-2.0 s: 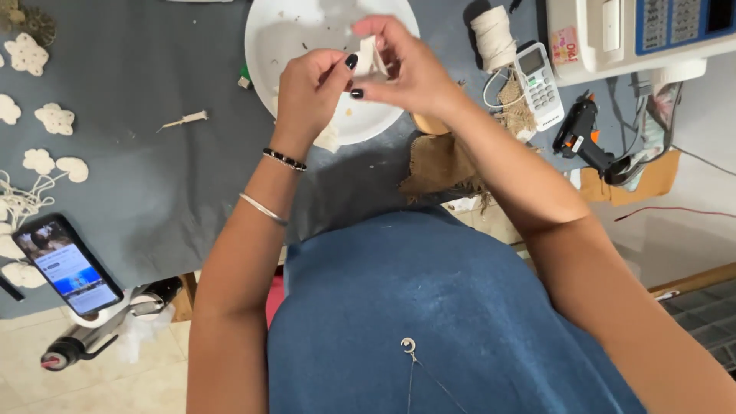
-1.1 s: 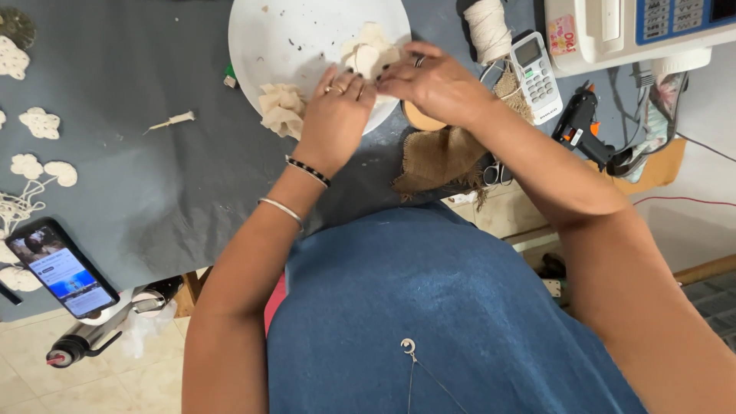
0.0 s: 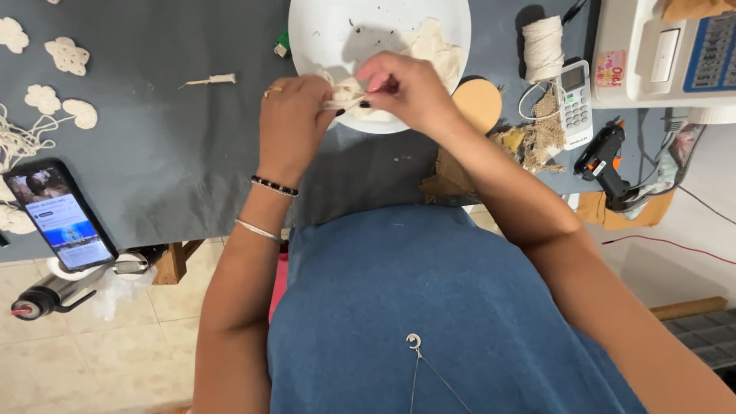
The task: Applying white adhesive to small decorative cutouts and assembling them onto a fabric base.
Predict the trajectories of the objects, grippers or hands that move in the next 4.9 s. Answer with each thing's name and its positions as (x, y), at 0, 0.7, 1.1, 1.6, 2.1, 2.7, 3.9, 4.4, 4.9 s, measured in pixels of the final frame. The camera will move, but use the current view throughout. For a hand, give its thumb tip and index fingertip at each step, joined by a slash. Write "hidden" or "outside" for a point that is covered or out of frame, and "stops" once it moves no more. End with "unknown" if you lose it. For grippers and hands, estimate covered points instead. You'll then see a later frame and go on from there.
bunch of cream fabric cutouts: (347, 95) (395, 62) (359, 99) (378, 118) (379, 72) (387, 45) (382, 33) (375, 67) (370, 68)
left hand: (325, 111)/(324, 102) (359, 83)/(365, 57) (340, 110)/(357, 83) (363, 136)/(370, 116) (354, 85)/(369, 55) (382, 46)/(389, 38) (366, 42)/(370, 24) (368, 55)/(362, 51) (369, 76)/(364, 47)
right hand: (365, 99)/(360, 79) (426, 63)/(422, 51) (427, 73)/(444, 19) (428, 67)/(432, 66) (386, 103)/(381, 48) (383, 53)/(377, 36) unknown

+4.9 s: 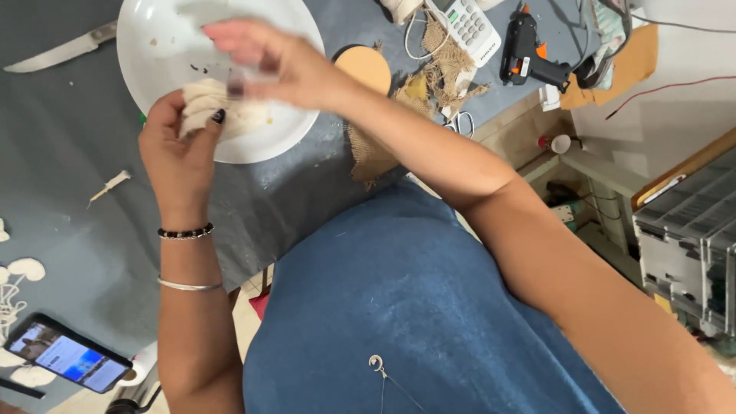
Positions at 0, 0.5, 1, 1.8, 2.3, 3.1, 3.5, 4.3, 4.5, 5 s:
bunch of cream fabric cutouts: (213, 107) (223, 104) (191, 110) (155, 150) (188, 140) (198, 121) (238, 127) (200, 171) (210, 175) (230, 186)
tan burlap square: (374, 149) (374, 149) (385, 138) (273, 73) (237, 50) (235, 62) (231, 78) (244, 60) (188, 59) (182, 72)
left hand: (217, 115)/(195, 92) (214, 123)/(190, 112) (181, 118)/(152, 103) (251, 64)/(224, 90) (170, 48)/(133, 28) (171, 128)/(178, 128) (219, 127)/(215, 100) (176, 161)/(181, 145) (190, 184)/(191, 151) (209, 190)/(211, 163)
right hand: (233, 78)/(214, 45) (246, 122)/(239, 82) (428, 150)/(400, 129) (345, 102)/(295, 16) unknown

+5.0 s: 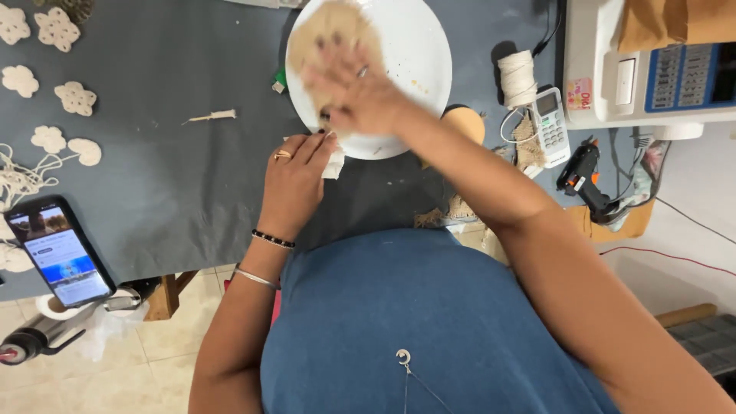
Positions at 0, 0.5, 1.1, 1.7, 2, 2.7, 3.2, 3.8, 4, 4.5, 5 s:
bunch of cream fabric cutouts: (333, 161) (312, 163) (341, 145) (355, 106) (354, 100) (338, 123) (361, 101) (358, 161) (346, 101) (363, 111) (308, 89)
tan burlap square: (333, 55) (366, 107) (336, 88) (366, 85) (365, 81) (347, 57) (366, 43) (374, 115) (394, 102) (386, 92) (353, 33)
left hand: (312, 156)/(331, 135) (302, 167)/(315, 140) (322, 150)/(342, 117) (338, 101)/(334, 64) (337, 94)/(334, 62) (317, 127)/(327, 87) (349, 92)/(361, 68) (340, 150)/(349, 144) (342, 124)/(336, 96) (354, 93)/(351, 100) (312, 102)/(308, 70)
right hand: (330, 107)/(307, 65) (387, 112)/(367, 93) (350, 122)/(338, 72) (387, 141)/(390, 96) (386, 86)/(356, 60) (346, 115)/(321, 89) (381, 107)/(375, 60) (411, 141)/(398, 139) (423, 82)/(414, 72) (371, 117)/(359, 84) (324, 76)/(317, 38)

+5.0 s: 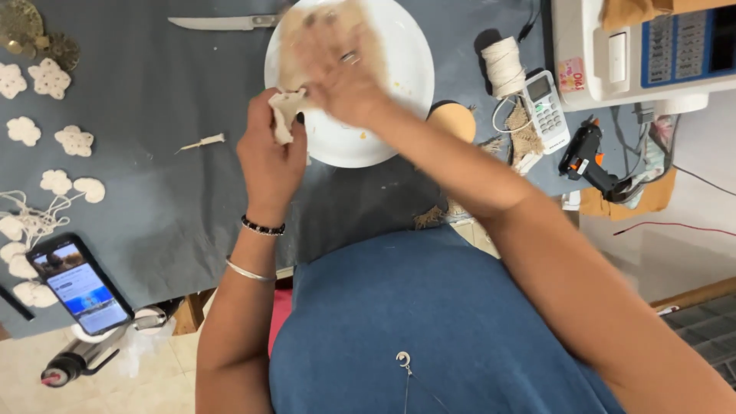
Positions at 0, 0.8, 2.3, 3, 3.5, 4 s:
bunch of cream fabric cutouts: (286, 113) (277, 164) (276, 192) (280, 188) (336, 85) (350, 110)
tan burlap square: (330, 48) (369, 114) (375, 85) (352, 104) (372, 92) (385, 109)
left hand: (292, 125)/(285, 95) (282, 171)/(277, 150) (285, 196)/(278, 173) (292, 189)/(280, 171) (332, 95)/(329, 56) (334, 124)/(335, 112)
right hand: (306, 94)/(296, 58) (343, 187)/(348, 104) (368, 116)/(347, 73) (388, 112)/(368, 96) (364, 141)/(347, 110) (412, 116)/(409, 113)

